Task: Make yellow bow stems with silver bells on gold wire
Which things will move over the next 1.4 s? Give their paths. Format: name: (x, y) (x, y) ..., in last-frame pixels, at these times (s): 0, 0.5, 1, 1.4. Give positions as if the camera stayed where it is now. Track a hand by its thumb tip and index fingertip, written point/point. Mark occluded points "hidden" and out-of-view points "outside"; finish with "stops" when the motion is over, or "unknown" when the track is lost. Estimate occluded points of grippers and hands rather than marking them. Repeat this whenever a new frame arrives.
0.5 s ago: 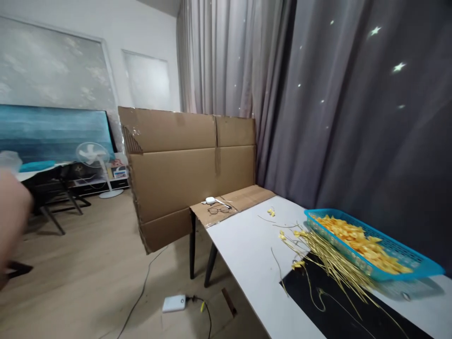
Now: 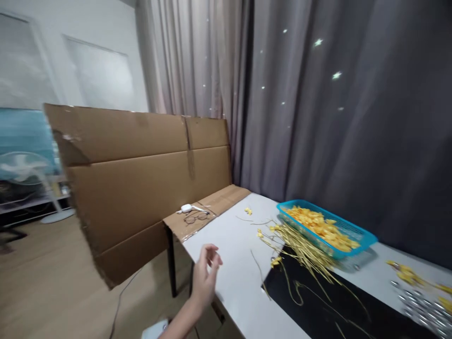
left hand: (217, 251)/(217, 247) (294, 285)/(293, 275) (293, 293)/(297, 298) (296, 292)/(297, 298)

